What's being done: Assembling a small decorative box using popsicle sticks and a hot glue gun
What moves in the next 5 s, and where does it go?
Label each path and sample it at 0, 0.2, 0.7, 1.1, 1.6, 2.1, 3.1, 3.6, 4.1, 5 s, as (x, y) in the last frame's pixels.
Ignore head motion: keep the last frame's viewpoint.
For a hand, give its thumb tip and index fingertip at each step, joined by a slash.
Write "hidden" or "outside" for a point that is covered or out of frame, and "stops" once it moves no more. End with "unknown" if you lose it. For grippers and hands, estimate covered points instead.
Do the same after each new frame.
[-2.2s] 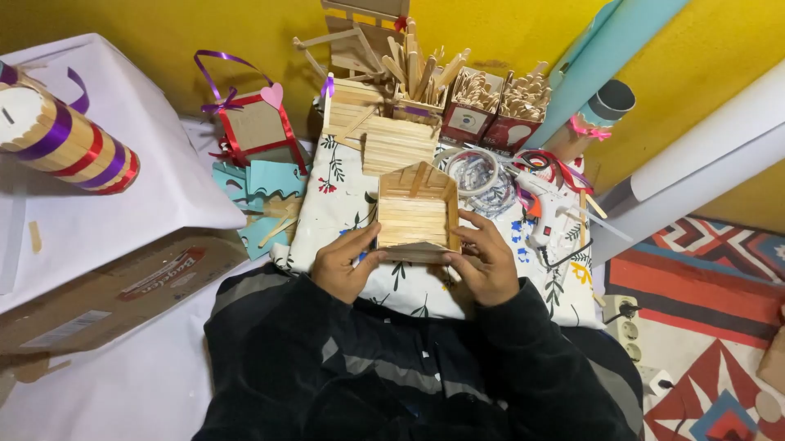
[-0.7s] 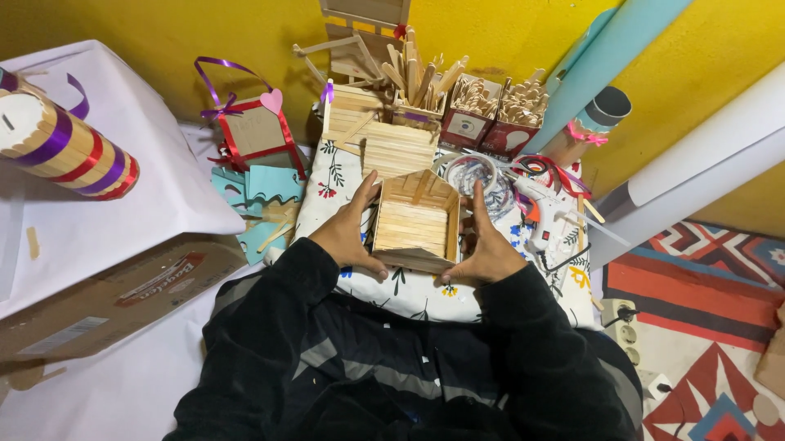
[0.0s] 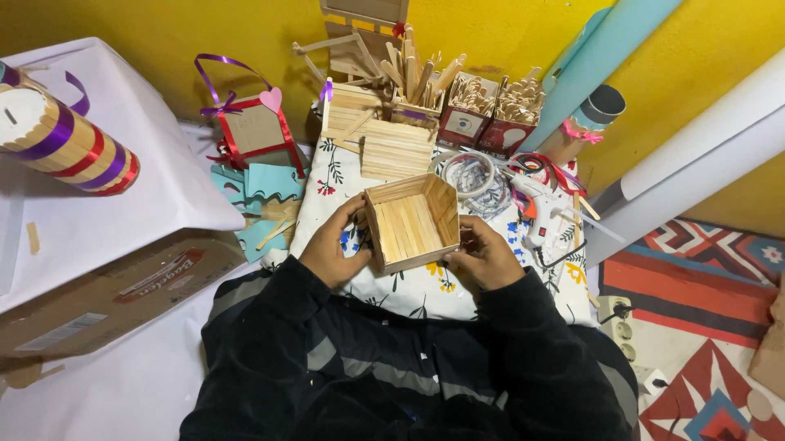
house-shaped popsicle stick box: (412, 223) (415, 217) (418, 214) (418, 214) (422, 214) (422, 213) (421, 219) (418, 225) (418, 208) (412, 199)
left hand: (370, 256)/(367, 203) (388, 279)/(364, 192) (380, 273)/(364, 199) (397, 249)/(385, 208) (396, 244)/(384, 217) (388, 247)/(405, 242) (404, 261)/(414, 252) (389, 251)/(370, 221) (402, 264)/(368, 194) (346, 224)/(355, 204)
right hand: (443, 261)/(445, 222) (445, 251)/(452, 217) (455, 257)/(458, 211) (450, 248)/(462, 206) (450, 246)/(458, 208) (440, 247)/(471, 207) (489, 221)/(484, 227) (466, 220)/(452, 204) (468, 222)/(461, 212) (446, 241)/(483, 198)

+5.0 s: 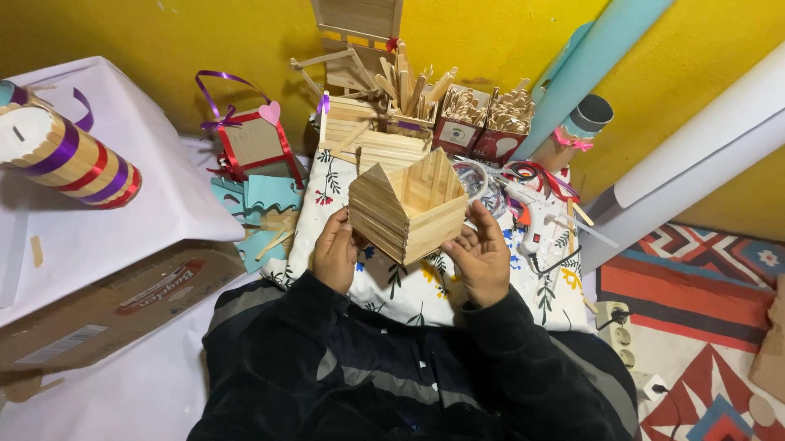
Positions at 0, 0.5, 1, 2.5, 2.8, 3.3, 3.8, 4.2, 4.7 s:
house-shaped popsicle stick box: (408, 206) (411, 205) (416, 206) (413, 224) (416, 223) (427, 220) stops
popsicle stick panel with cross braces: (391, 148) (391, 148) (391, 148) (391, 148) (391, 148) (397, 153) (337, 166) (454, 192) (470, 187)
left hand: (344, 231)/(353, 212) (371, 233)/(359, 203) (375, 239)/(369, 229) (375, 269)/(376, 237) (364, 271)/(371, 243) (376, 167)/(347, 130) (343, 205)/(328, 176) (430, 244)/(429, 207) (420, 227)/(421, 198)
right hand: (442, 246)/(478, 203) (455, 239)/(463, 215) (462, 230)/(467, 208) (453, 277)/(456, 269) (455, 283)/(456, 271) (471, 255)/(473, 245) (481, 230)/(484, 223) (413, 252)/(445, 179) (465, 238)/(457, 194)

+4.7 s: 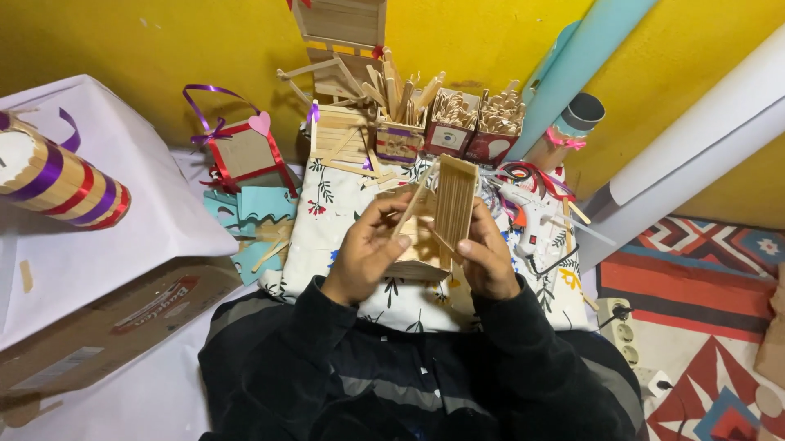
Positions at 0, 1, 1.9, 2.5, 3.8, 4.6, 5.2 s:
popsicle stick panel with cross braces: (455, 206) (466, 207) (446, 225) (443, 225) (486, 242) (518, 225) (519, 227)
flat popsicle stick panel: (415, 202) (354, 194) stops
left hand: (412, 238)/(413, 208) (354, 233)/(364, 227) (434, 206)/(435, 201) (429, 200)/(423, 180) (411, 283)/(394, 224) (357, 216)/(378, 211) (390, 286)/(356, 199)
right hand: (459, 247)/(449, 201) (488, 241)/(474, 199) (447, 259)/(462, 245) (454, 255)/(464, 231) (536, 233)/(535, 220) (566, 223)/(568, 212) (567, 226)/(568, 214)

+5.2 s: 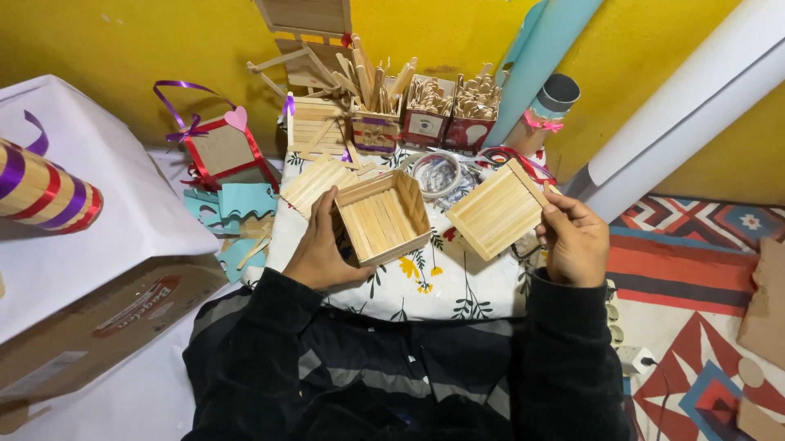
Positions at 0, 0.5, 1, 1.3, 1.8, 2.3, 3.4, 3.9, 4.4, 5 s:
house-shaped popsicle stick box: (383, 217) (378, 195) stops
popsicle stick panel with cross braces: (498, 209) (490, 210) (431, 280) (416, 268) (409, 266) (411, 269) (438, 271) stops
white hot glue gun: (512, 196) (512, 196) (512, 196) (512, 196) (512, 196) (509, 196) (519, 213) (505, 229) stops
left hand: (372, 274)/(334, 188) (374, 252)/(328, 168) (426, 276)/(397, 229) (417, 247)/(417, 233) (407, 250)/(406, 232) (410, 249)/(407, 229) (431, 269)/(421, 235) (428, 260)/(426, 235) stops
right hand: (545, 206)/(547, 195) (537, 208)/(540, 195) (463, 270)/(455, 263) (499, 230)/(494, 207) (513, 222)/(516, 219) (509, 226)/(511, 219) (504, 241)/(514, 234) (483, 249)/(490, 242) (492, 255)/(490, 236) (490, 253)/(489, 237)

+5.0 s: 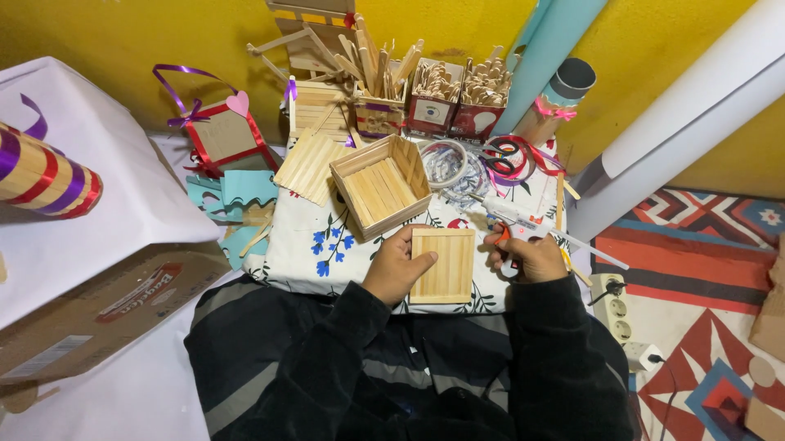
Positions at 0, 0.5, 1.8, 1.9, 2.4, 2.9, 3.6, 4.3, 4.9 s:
white hot glue gun: (515, 220) (514, 220) (511, 231) (512, 232) (513, 233) (511, 233) (470, 253) (467, 248) (463, 245)
left hand: (433, 256)/(435, 227) (433, 256)/(434, 228) (431, 250)/(429, 222) (433, 250)/(431, 223) (435, 245)/(436, 230) (434, 246)/(437, 234) (432, 248)/(437, 243) stops
right hand: (495, 247)/(495, 230) (492, 248)/(492, 231) (502, 244)/(496, 230) (502, 245)/(495, 230) (498, 246)/(496, 233) (496, 245)/(495, 233) (462, 266)/(477, 267) (453, 261)/(475, 267) (450, 258)/(473, 264)

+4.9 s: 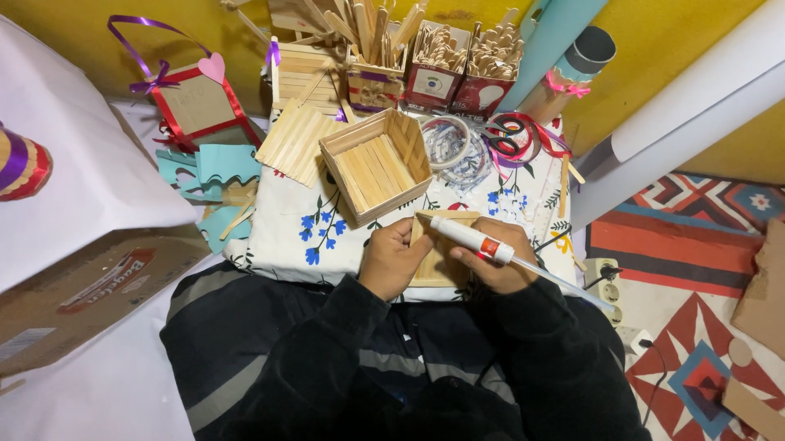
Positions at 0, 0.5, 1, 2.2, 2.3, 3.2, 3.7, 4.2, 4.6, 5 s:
white hot glue gun: (472, 240) (473, 240) (474, 240) (479, 240) (479, 240) (484, 240) (487, 239) (494, 244) (489, 252) (489, 250)
right hand: (450, 248)/(474, 254) (448, 247)/(474, 255) (450, 248)/(473, 256) (453, 248)/(481, 260) (454, 248)/(481, 259) (457, 248)/(482, 257) (463, 248)/(484, 259) (470, 252)/(490, 267) (463, 260)/(490, 275) (463, 260)/(490, 274)

